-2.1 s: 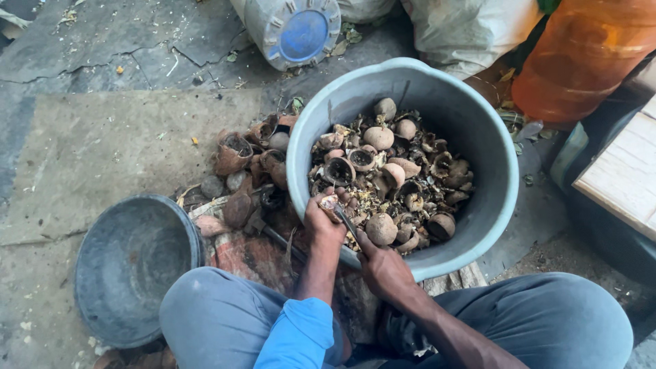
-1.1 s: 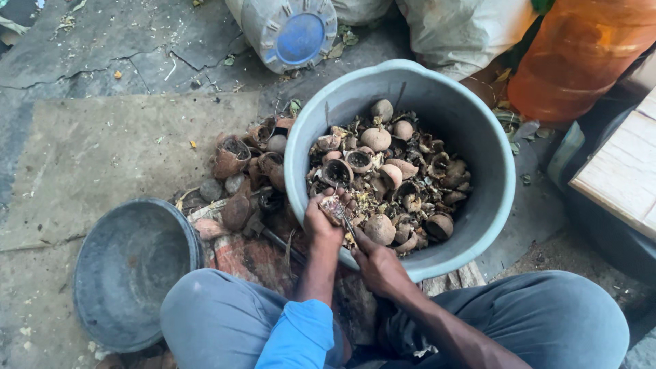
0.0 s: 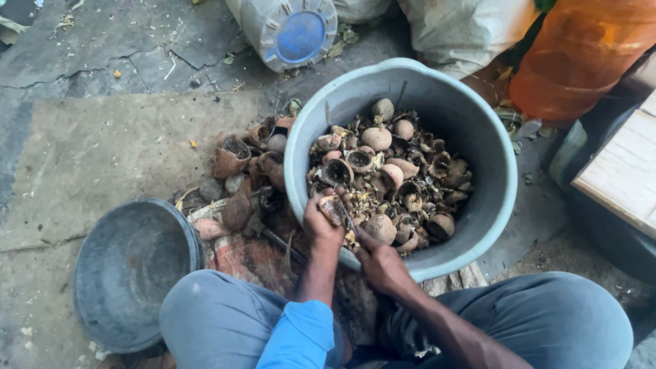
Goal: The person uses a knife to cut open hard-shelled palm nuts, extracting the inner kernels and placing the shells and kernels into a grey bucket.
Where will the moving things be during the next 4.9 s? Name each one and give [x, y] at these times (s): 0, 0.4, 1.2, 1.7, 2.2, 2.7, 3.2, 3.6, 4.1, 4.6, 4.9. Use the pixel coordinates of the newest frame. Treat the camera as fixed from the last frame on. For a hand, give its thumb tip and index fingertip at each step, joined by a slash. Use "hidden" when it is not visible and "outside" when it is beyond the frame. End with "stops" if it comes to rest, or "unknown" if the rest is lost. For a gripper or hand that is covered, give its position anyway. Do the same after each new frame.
dark-bladed knife: [352, 225] [348, 227] [349, 229] [372, 226] [373, 243] [393, 224] [395, 209] [392, 202] [407, 169] [389, 168] [385, 176]
small brown and white coconut piece: [331, 209] [334, 214] [336, 209] [321, 191] [318, 171] [199, 251] hidden hidden hidden hidden hidden
open coconut shell with fibrous husk: hidden hidden hidden [338, 217] [338, 217] [338, 217] [338, 217] [338, 217] [340, 217] [348, 188] [361, 195]
left hand: [319, 191]/[330, 187] [326, 190]/[339, 188] [327, 193]/[337, 187] [316, 183]/[329, 178] [323, 160]/[320, 148] [166, 231]/[191, 216] outside outside [339, 207]/[331, 195] [333, 186]/[326, 187] [322, 170]/[335, 174]
right hand: [357, 249]/[358, 228] [361, 256]/[359, 229] [356, 254]/[356, 234] [367, 237]/[371, 219] [369, 251]/[364, 221] [381, 225]/[386, 198] [388, 221]/[394, 193] [386, 218]/[392, 196] [393, 205]/[396, 200] [372, 204]/[378, 185] [369, 213]/[372, 183]

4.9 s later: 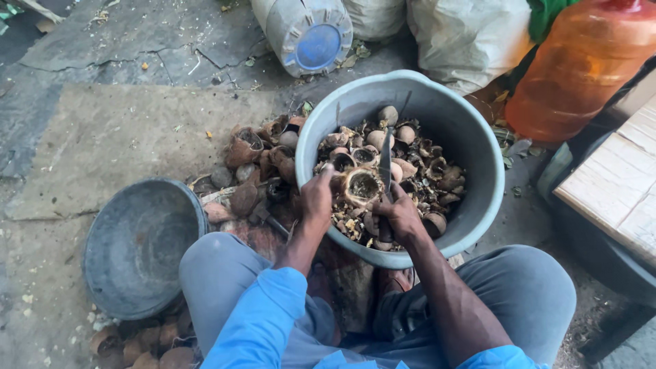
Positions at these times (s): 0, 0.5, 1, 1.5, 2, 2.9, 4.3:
dark-bladed knife: [385, 172] [403, 176] [357, 217] [349, 228] [347, 230] [347, 239] [349, 227]
open coconut shell with fibrous husk: [362, 187] [341, 192] [313, 182] [312, 184] [315, 186] [328, 192] [338, 188]
left hand: [328, 163]/[339, 169] [318, 167]/[341, 165] [289, 166]/[312, 157] [290, 169]/[311, 161] [292, 172]/[317, 163] [317, 175]/[327, 171] [323, 171]/[336, 167]
right hand: [368, 204]/[372, 178] [395, 221]/[403, 200] [385, 247]/[379, 220] [374, 260]/[367, 233] [373, 261]/[364, 233] [367, 269]/[362, 246] [361, 260]/[360, 239]

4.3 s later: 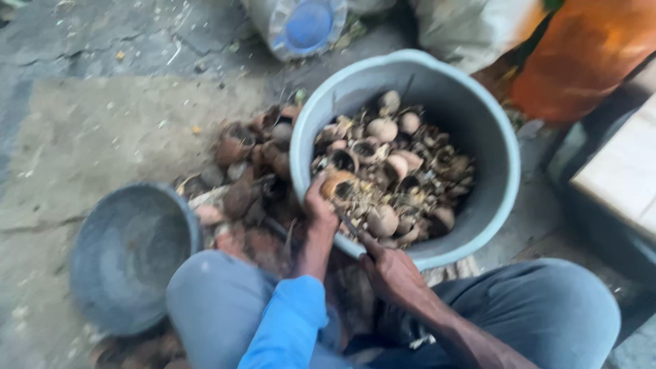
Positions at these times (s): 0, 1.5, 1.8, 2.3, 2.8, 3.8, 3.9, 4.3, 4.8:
dark-bladed knife: [352, 228] [344, 226] [354, 221] [351, 237] [349, 240] [365, 215] [361, 219] [357, 230] [348, 230]
open coconut shell with fibrous husk: [338, 187] [338, 182] [331, 184] [317, 192] [318, 193] [327, 176] [324, 179] [327, 186] [329, 186]
left hand: [322, 167]/[335, 162] [321, 162]/[328, 158] [312, 164]/[321, 152] [294, 167]/[322, 164] [298, 172]/[323, 167] [305, 162]/[323, 153] [301, 161]/[321, 155] [309, 169]/[320, 159] [314, 172]/[322, 163]
right hand: [366, 263]/[364, 239] [347, 248]/[352, 228] [373, 245]/[365, 225] [374, 262]/[366, 236] [375, 265]/[365, 244] [386, 250]/[383, 219] [385, 255]/[382, 222] [379, 267]/[374, 237] [371, 265]/[365, 238]

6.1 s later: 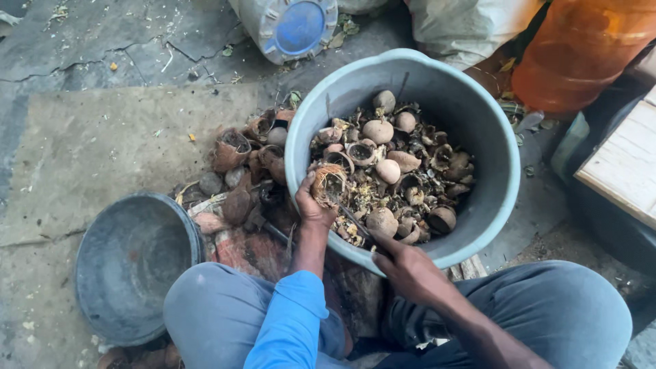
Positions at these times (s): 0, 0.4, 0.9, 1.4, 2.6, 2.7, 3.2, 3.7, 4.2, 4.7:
dark-bladed knife: [359, 227] [355, 237] [353, 236] [344, 238] [346, 233] [346, 233] [345, 230] [338, 226] [356, 234] [349, 234]
left hand: [310, 168]/[317, 159] [307, 173]/[325, 161] [308, 174]/[325, 162] [300, 169]/[314, 157] [305, 170]/[324, 160] [305, 172]/[324, 162] [308, 171]/[327, 163] [315, 179]/[337, 171] [312, 172]/[333, 161] [316, 172]/[336, 165]
right hand: [372, 254]/[369, 226] [370, 264]/[366, 238] [367, 263]/[362, 236] [358, 265]/[355, 243] [369, 270]/[362, 239] [367, 270]/[361, 240] [368, 271]/[364, 241] [353, 254]/[350, 227] [378, 272]/[372, 244] [364, 263]/[362, 236]

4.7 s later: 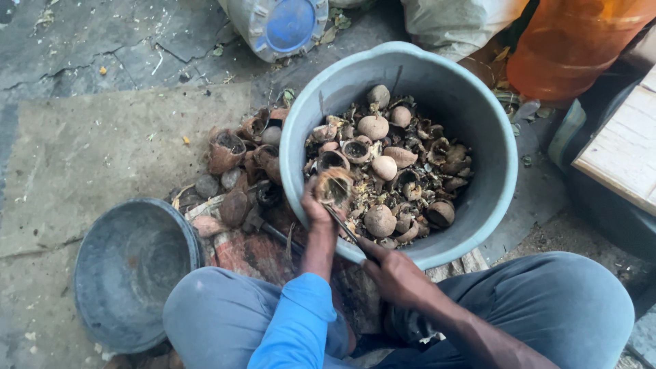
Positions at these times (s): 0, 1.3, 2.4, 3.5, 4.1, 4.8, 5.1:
dark-bladed knife: [348, 232] [358, 237] [364, 233] [359, 227] [364, 228] [370, 235] [361, 230]
left hand: [312, 170]/[332, 162] [332, 175]/[330, 166] [311, 172]/[325, 161] [308, 168]/[320, 159] [327, 173]/[335, 164] [307, 169]/[323, 157] [309, 172]/[325, 161]
right hand: [364, 260]/[362, 234] [362, 253]/[360, 230] [391, 266]/[379, 235] [363, 245]/[362, 222] [382, 258]/[375, 234] [392, 259]/[382, 233] [388, 260]/[378, 233]

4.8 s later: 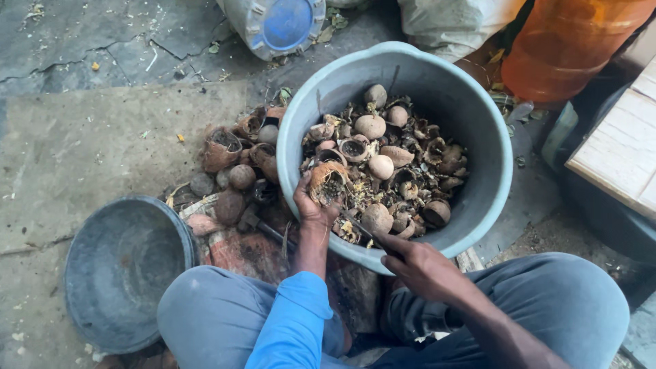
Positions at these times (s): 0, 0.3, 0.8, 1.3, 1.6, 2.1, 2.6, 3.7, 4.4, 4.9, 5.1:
dark-bladed knife: [367, 234] [357, 229] [358, 229] [358, 229] [358, 229] [352, 223] [359, 225] [350, 229] [347, 222] [343, 221] [352, 222]
left hand: [304, 168]/[320, 156] [306, 170]/[321, 160] [305, 170]/[323, 158] [305, 170]/[324, 159] [307, 170]/[323, 159] [315, 169]/[326, 160] [314, 168]/[342, 166] [312, 167]/[334, 164] [312, 165]/[327, 161] stops
right hand: [388, 258]/[379, 232] [385, 258]/[375, 232] [385, 259]/[376, 233] [386, 260]/[377, 234] [386, 261]/[377, 233] [364, 244]/[357, 219] [385, 260]/[372, 232] [370, 256]/[359, 227] [368, 255]/[359, 228] [367, 253]/[360, 226] [375, 251]/[364, 225]

